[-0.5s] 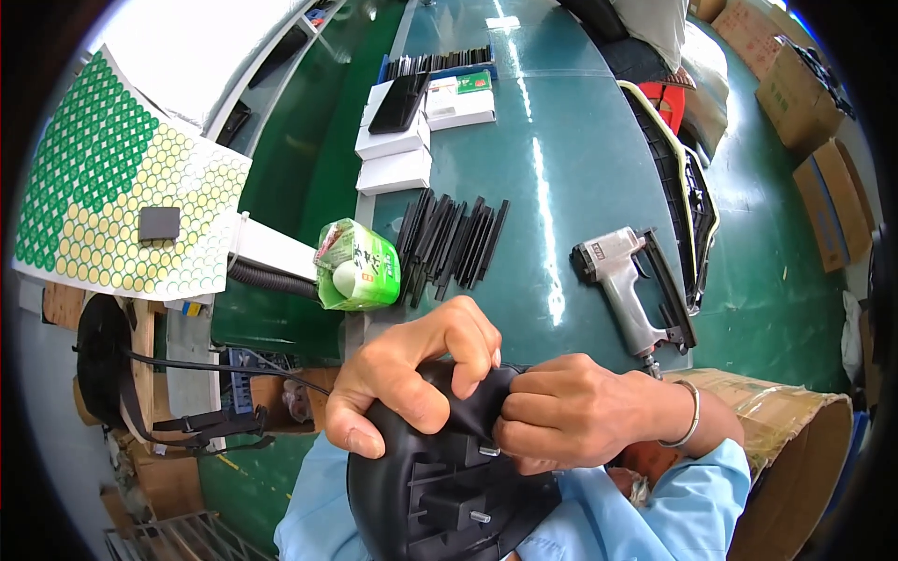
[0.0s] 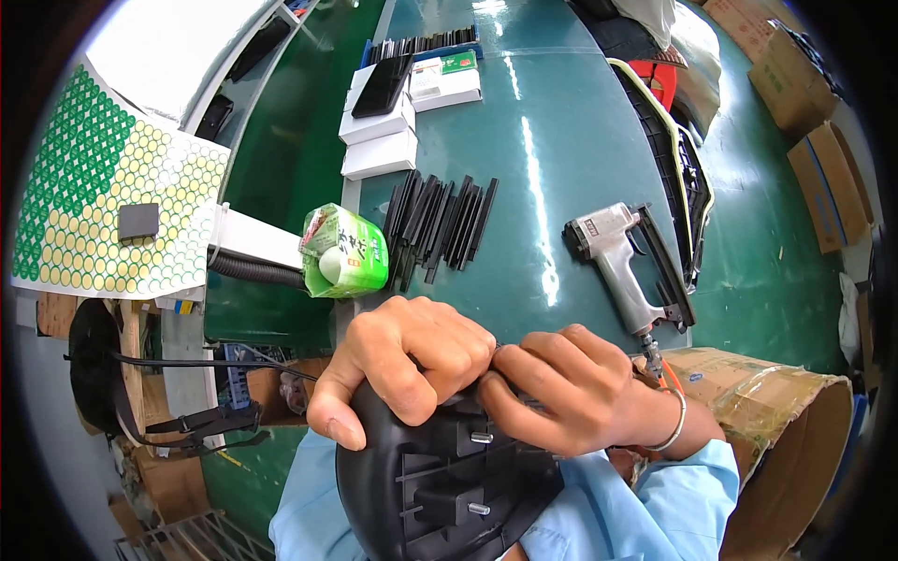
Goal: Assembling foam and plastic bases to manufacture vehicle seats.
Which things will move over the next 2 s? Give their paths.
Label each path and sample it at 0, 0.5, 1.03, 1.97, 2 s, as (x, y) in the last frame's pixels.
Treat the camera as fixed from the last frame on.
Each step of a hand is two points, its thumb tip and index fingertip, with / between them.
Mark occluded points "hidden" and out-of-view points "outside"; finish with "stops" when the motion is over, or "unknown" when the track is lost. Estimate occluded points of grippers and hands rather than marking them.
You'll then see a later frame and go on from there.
left hand: (344, 449)/(411, 419) (341, 440)/(408, 411) (336, 440)/(404, 406) (313, 407)/(445, 391) (306, 403)/(443, 391)
right hand: (508, 396)/(506, 386) (520, 391)/(516, 381) (517, 387)/(518, 371) (511, 417)/(519, 410) (510, 417)/(519, 410)

